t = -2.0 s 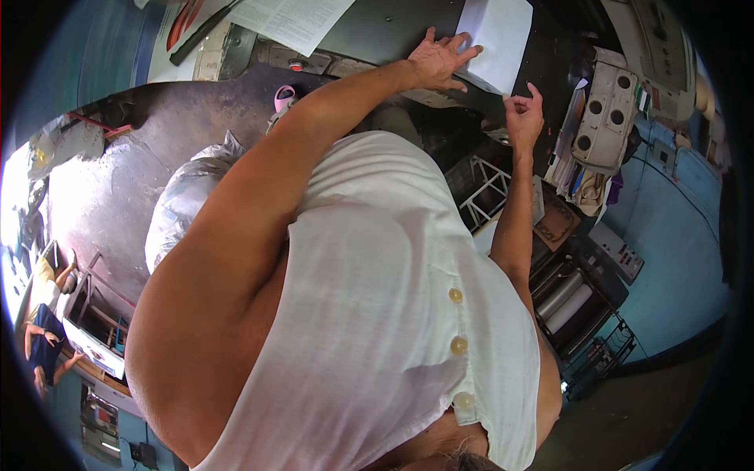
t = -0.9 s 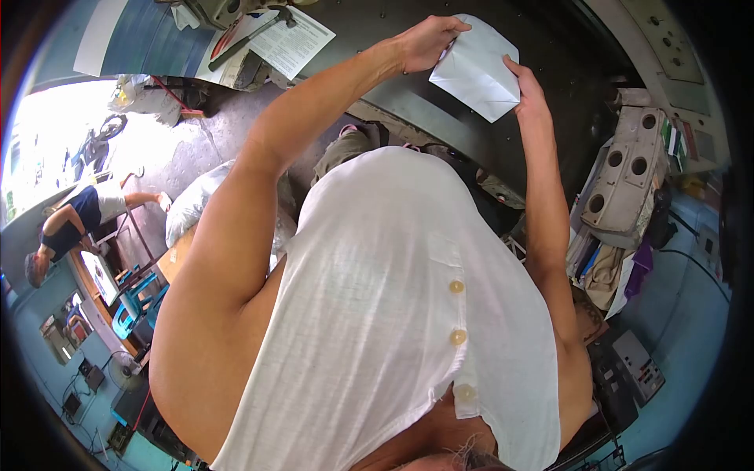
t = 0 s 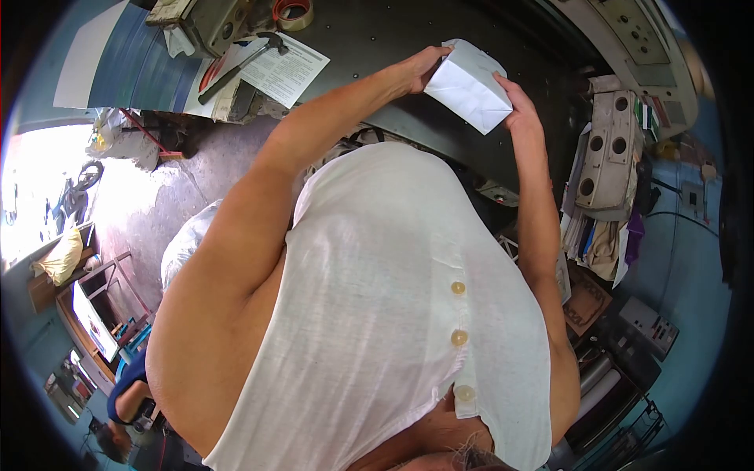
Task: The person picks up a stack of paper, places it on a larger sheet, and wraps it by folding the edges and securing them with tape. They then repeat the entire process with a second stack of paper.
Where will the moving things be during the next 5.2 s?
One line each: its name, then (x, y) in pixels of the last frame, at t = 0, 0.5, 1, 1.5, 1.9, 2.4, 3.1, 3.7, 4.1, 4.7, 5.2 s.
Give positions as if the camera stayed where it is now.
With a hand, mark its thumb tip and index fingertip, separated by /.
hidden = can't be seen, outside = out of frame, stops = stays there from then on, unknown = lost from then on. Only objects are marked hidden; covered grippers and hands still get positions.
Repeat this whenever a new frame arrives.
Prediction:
white paper-wrapped package: (469, 86) (473, 101) (480, 120) (505, 91) (506, 71) (481, 89) (479, 91) (488, 87) (489, 85) (480, 90) (482, 91)
left hand: (453, 49)/(464, 65) (464, 59)/(474, 75) (472, 77)/(477, 90) (496, 88)/(479, 73) (466, 90)/(487, 44) (444, 110)/(454, 61) (448, 109)/(450, 62) (447, 99)/(481, 81) (463, 106)/(495, 106) (470, 69)/(469, 65) (500, 68)/(501, 66)
right hand: (490, 72)/(480, 75) (507, 90)/(496, 97) (517, 111)/(505, 116) (517, 112)/(522, 99) (498, 103)/(529, 76) (469, 124)/(491, 96) (476, 127)/(494, 98) (515, 142)/(509, 101) (500, 123)/(498, 102) (517, 102)/(511, 87) (510, 78)/(508, 73)

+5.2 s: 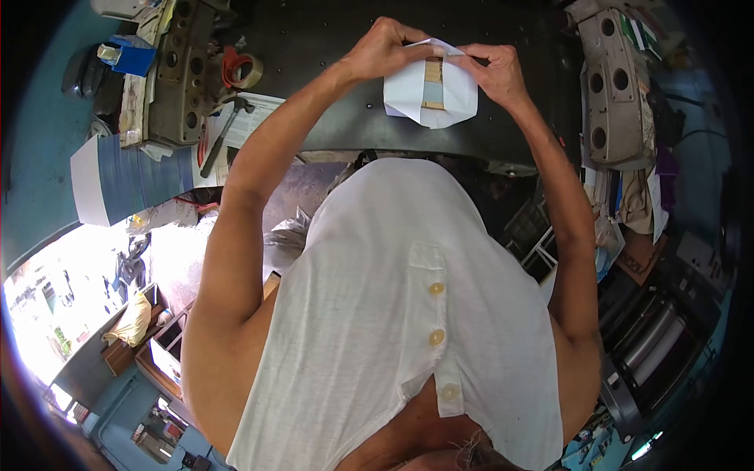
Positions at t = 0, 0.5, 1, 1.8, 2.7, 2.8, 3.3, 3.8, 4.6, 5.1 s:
white paper-wrapped package: (431, 84) (432, 81) (431, 79) (431, 93) (432, 87) (431, 86) (431, 86) (431, 86) (414, 96) (409, 98)
left hand: (436, 53)/(439, 49) (390, 114)/(397, 83) (403, 60)/(402, 18) (405, 88)/(420, 76) (418, 87)/(423, 79) (418, 86)/(422, 79) (418, 79)/(415, 60) (427, 123)/(435, 93) (436, 114)/(438, 93) (437, 121)/(438, 96)
right hand: (454, 58)/(451, 52) (479, 124)/(477, 100) (469, 71)/(466, 40) (480, 91)/(457, 77) (452, 93)/(453, 86) (451, 91)/(454, 87) (446, 82)/(458, 53) (446, 77)/(451, 63) (126, 44)/(138, 38) (117, 43)/(123, 36)

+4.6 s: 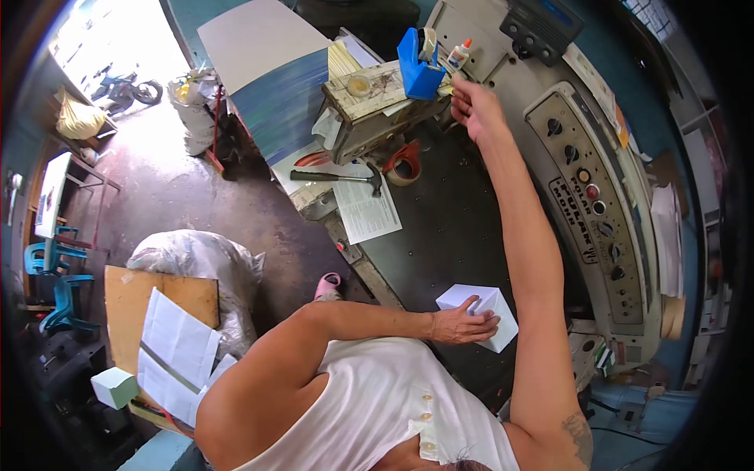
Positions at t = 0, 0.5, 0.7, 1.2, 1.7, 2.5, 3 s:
piece of clear tape: hidden hidden (442, 67) (489, 204) (505, 316) (498, 315) hidden
right hand: (453, 77)/(453, 84) (440, 53)/(445, 56) (447, 61)/(451, 64) (476, 183)/(478, 186) (506, 320)/(519, 296) (503, 321)/(528, 310) (525, 226)/(529, 213)

